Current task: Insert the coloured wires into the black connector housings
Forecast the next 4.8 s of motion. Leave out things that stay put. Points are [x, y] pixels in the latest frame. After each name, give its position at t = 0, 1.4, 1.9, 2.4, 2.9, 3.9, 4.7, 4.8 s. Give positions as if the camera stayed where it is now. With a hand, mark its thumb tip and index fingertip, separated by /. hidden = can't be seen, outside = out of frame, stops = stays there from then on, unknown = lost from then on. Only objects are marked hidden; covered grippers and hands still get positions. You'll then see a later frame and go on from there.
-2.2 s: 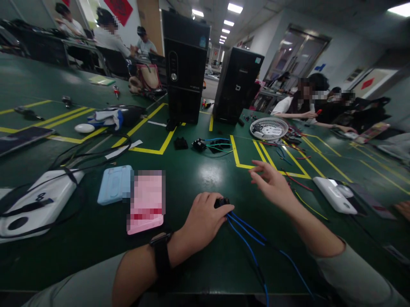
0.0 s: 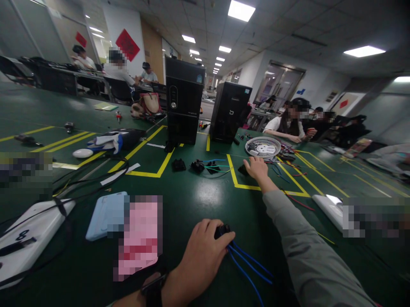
black connector housing: [212, 167] [212, 167] [211, 168] [213, 166] [226, 169] [230, 171] stops
blue wire: [259, 264] [259, 264] [259, 264] [259, 264] [259, 264] [250, 263] [231, 259] [230, 257]
left hand: [221, 247]/[236, 235] [224, 246]/[235, 235] [224, 245]/[236, 235] [224, 244]/[235, 236] [225, 244]/[235, 235] [225, 249]/[228, 225] [219, 244]/[221, 222] [218, 244]/[221, 222]
right hand: [245, 161]/[249, 158] [219, 163]/[223, 162] [213, 166]/[217, 168] [211, 166]/[210, 163] [226, 171]/[224, 169] [247, 257]/[237, 252] [234, 256]/[231, 255] [233, 255]/[231, 255]

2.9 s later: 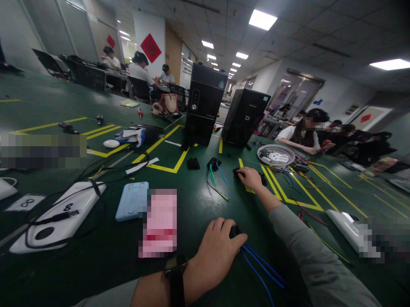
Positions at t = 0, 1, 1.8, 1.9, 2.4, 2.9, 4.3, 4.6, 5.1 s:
black connector housing with blue wires: [235, 232] [237, 237] [229, 234] [229, 234] [230, 234] [239, 239] [239, 243] stops
blue wire: [270, 268] [261, 266] [242, 258] [241, 256] [249, 254] [256, 251] [258, 258] [255, 267] [257, 267]
left hand: [237, 245]/[248, 237] [238, 249]/[242, 226] [231, 243]/[235, 223] [230, 243]/[235, 223] [231, 242]/[234, 222] [233, 247]/[241, 240] [234, 254]/[239, 228] stops
right hand: [239, 175]/[236, 172] [260, 259]/[249, 253] [247, 256]/[243, 256] [246, 255]/[242, 256] [253, 255]/[250, 258] [257, 245]/[259, 256] [259, 255]/[254, 261] [256, 268]/[255, 272] [259, 269]/[256, 274]

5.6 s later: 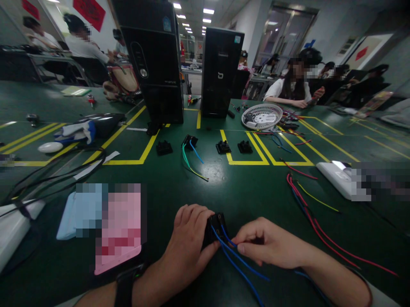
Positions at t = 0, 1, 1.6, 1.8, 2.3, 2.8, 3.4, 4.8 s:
blue wire: [238, 246] [240, 240] [241, 241] [240, 249] [240, 246] [243, 243] [243, 243] [243, 226]
right hand: [237, 250]/[235, 257] [239, 241]/[238, 247] [239, 240]/[241, 250] [238, 252]/[246, 267] [239, 250]/[253, 267] [240, 244]/[254, 265] [242, 245]/[253, 264] [242, 227]/[241, 234]

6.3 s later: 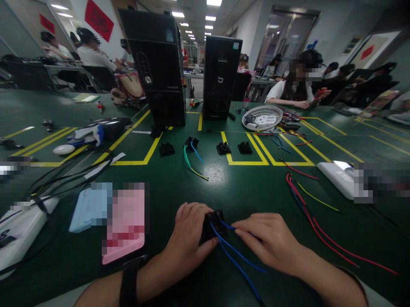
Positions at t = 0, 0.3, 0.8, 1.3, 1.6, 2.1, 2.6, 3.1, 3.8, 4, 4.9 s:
blue wire: [238, 229] [236, 235] [236, 240] [246, 244] [249, 236] [249, 239] [248, 241] [235, 240] [238, 242] [240, 235] [310, 233]
right hand: [240, 232]/[232, 229] [240, 238]/[232, 237] [237, 242]/[230, 242] [237, 241]/[229, 238] [240, 234]/[233, 232] [241, 237]/[234, 236] [239, 241]/[232, 241] [238, 243]/[230, 239] [241, 244]/[233, 242] [244, 236]/[238, 237] [303, 215]/[309, 203]

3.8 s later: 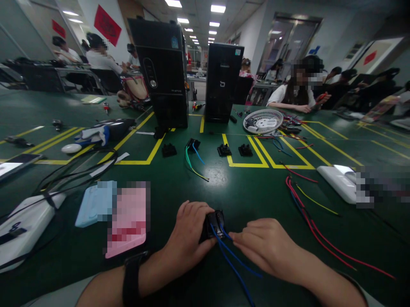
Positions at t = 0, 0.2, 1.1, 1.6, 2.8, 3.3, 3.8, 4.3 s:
blue wire: [236, 240] [239, 234] [307, 233] [298, 229] [268, 151] [272, 146] [272, 142] [275, 159]
right hand: [239, 243]/[231, 240] [242, 235]/[236, 236] [298, 214]/[304, 203] [293, 171]/[287, 169] [253, 149]/[256, 147] [253, 148]/[255, 147] [250, 149]/[252, 145] [249, 145]/[251, 142]

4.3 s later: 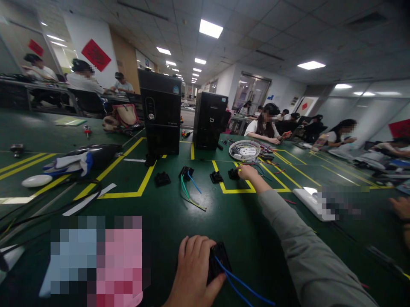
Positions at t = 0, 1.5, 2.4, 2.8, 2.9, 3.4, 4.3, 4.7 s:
right hand: [237, 172]/[239, 169] [235, 273]/[234, 277] [236, 293]/[234, 283] outside/[236, 298] outside/[236, 300] [231, 281]/[238, 289] [235, 290]/[240, 299] [236, 282]/[241, 293]

